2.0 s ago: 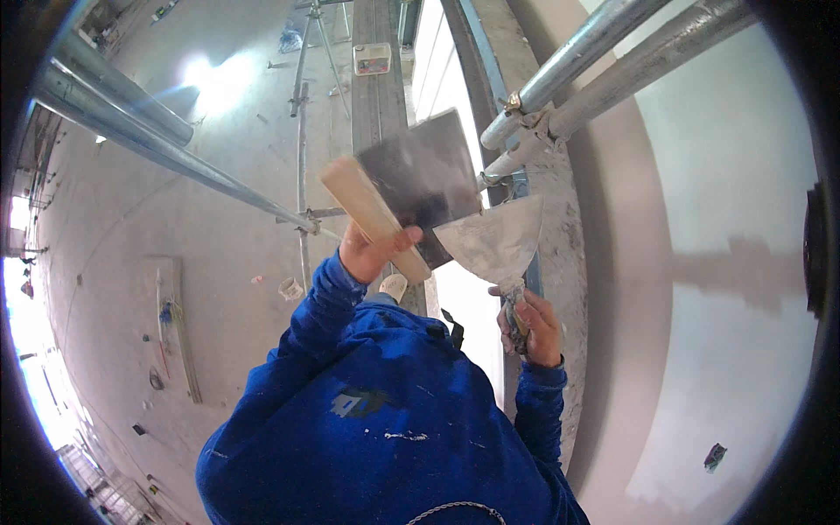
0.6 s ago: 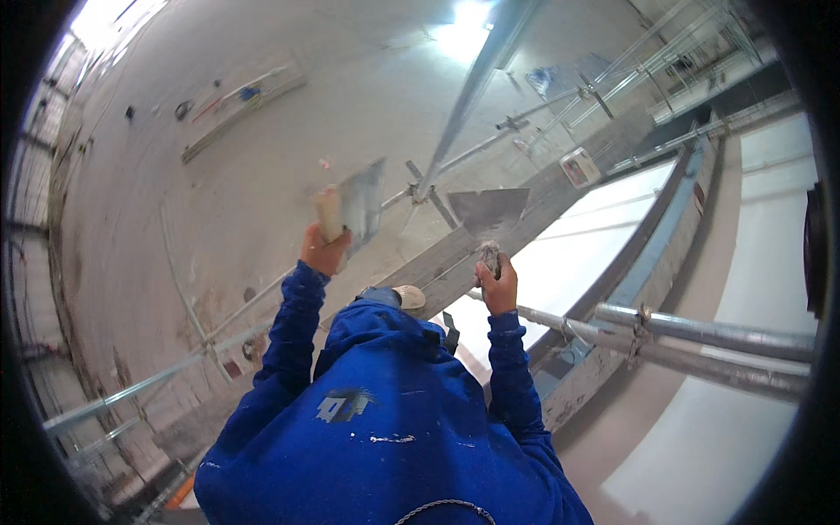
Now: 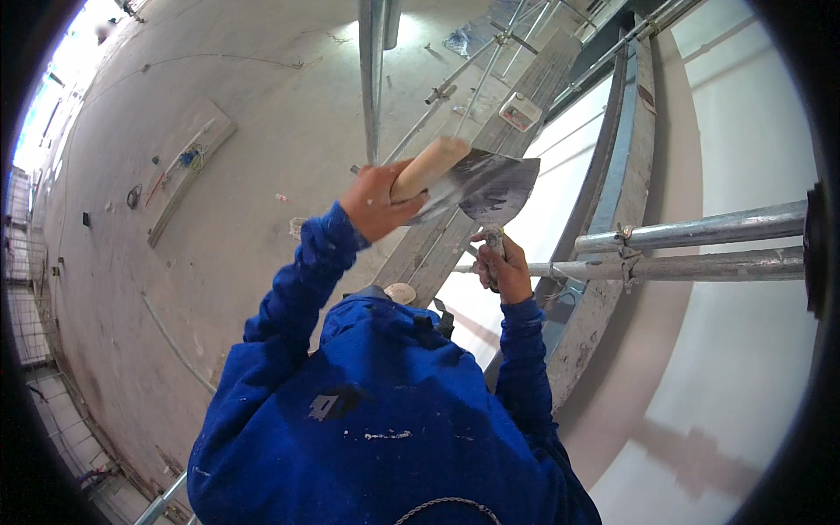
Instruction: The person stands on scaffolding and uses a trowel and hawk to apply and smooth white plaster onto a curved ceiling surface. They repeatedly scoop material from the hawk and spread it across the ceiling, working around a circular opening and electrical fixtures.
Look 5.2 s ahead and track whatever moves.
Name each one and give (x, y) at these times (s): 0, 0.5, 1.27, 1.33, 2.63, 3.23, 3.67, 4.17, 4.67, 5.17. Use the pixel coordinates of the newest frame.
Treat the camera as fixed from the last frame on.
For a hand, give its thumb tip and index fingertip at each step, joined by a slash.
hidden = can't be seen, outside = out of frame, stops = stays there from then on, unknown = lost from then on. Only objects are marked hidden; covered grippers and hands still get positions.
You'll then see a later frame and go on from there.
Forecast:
wide rectangular plastering blade with wooden grip: (440, 179) (437, 169) (428, 188) (426, 172) (421, 157) (387, 144) (360, 147) (403, 181) (296, 193) (393, 236)
metal putty knife with yellow-black handle: (496, 210) (481, 208) (474, 220) (478, 207) (463, 208) (492, 187) (476, 215) (471, 182) (426, 155) (432, 183)
left hand: (425, 207)/(425, 173) (419, 188)/(410, 147) (417, 193)/(410, 155) (415, 188)/(407, 148) (413, 172)/(397, 131) (372, 151)/(364, 128) (351, 153)/(349, 145) (395, 202)/(390, 175) (299, 210)/(290, 190) (397, 260)/(414, 223)
right hand: (483, 247)/(477, 241) (471, 241)/(470, 242) (470, 243)/(470, 240) (472, 243)/(472, 240) (460, 243)/(458, 238) (494, 228)/(480, 222) (485, 267)/(498, 227) (492, 245)/(486, 195) (451, 217)/(458, 179) (412, 245)/(419, 219)

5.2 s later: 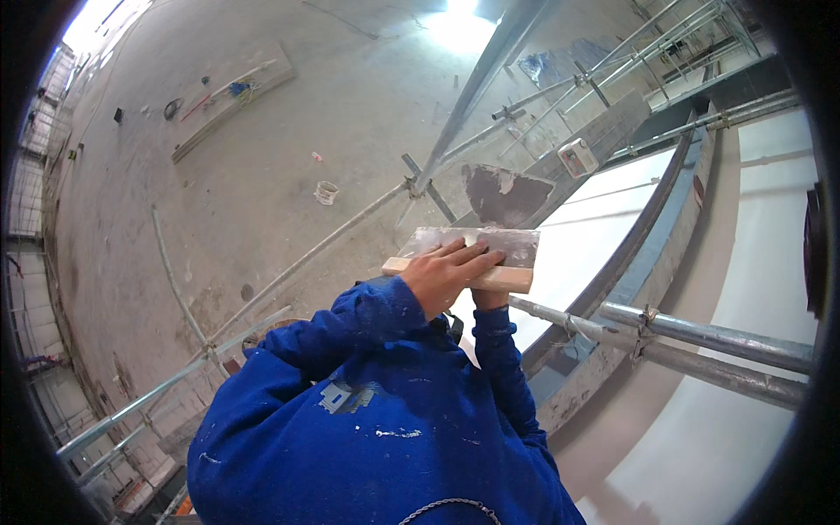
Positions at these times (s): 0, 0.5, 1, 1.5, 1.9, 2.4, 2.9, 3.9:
wide rectangular plastering blade with wooden grip: (469, 256) (489, 269) (495, 251) (507, 230) (488, 178) (466, 185) (463, 198) (471, 226)
metal putty knife with yellow-black handle: (504, 210) (526, 224) (507, 206) (519, 238) (527, 263) (546, 293) (531, 273) (518, 207)
left hand: (464, 280)/(495, 252) (486, 296)/(523, 270) (502, 280)/(530, 254) (516, 254)/(541, 227) (482, 203)/(511, 184) (436, 210)/(479, 223) (458, 233)/(479, 238) (456, 264)/(470, 270)
right hand: (465, 262)/(481, 240) (482, 272)/(493, 251) (470, 269)/(492, 243) (465, 287)/(474, 274) (506, 304)/(520, 286) (558, 337)/(567, 310) (544, 318)/(550, 299) (535, 234)/(532, 221)

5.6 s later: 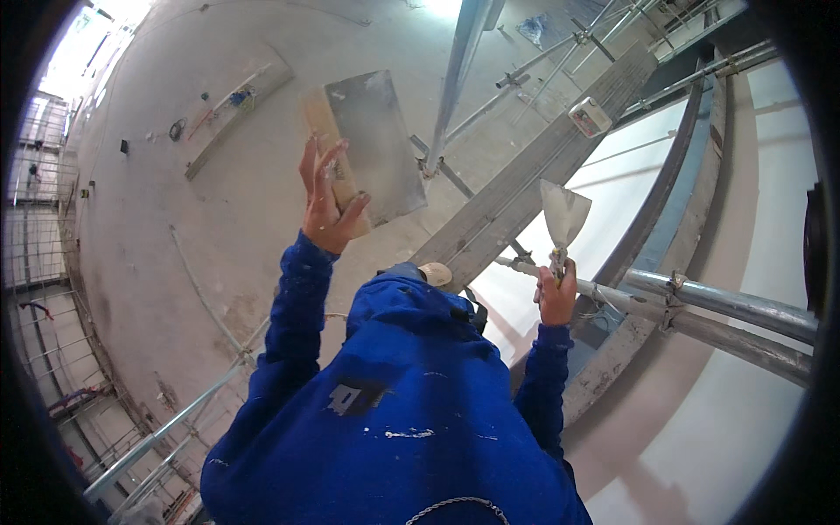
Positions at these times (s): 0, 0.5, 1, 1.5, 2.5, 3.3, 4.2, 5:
wide rectangular plastering blade with wooden grip: (367, 151) (408, 137) (443, 156) (451, 155) (431, 154) (453, 185) (443, 188) (447, 188)
metal putty knife with yellow-black handle: (562, 230) (494, 240) (500, 225) (513, 209) (478, 213) (498, 202) (487, 213) (490, 193)
left hand: (360, 188)/(342, 153) (418, 183)/(414, 161) (455, 216)/(452, 203) (462, 216)/(463, 207) (451, 194)/(452, 178) (457, 225)/(456, 189) (445, 226)/(441, 195) (437, 213)/(445, 189)
right hand: (544, 267)/(552, 258) (498, 291)/(511, 244) (500, 274)/(523, 219) (501, 265)/(523, 207) (486, 252)/(481, 201) (501, 258)/(503, 198) (490, 251)/(488, 188) (482, 250)/(477, 200)

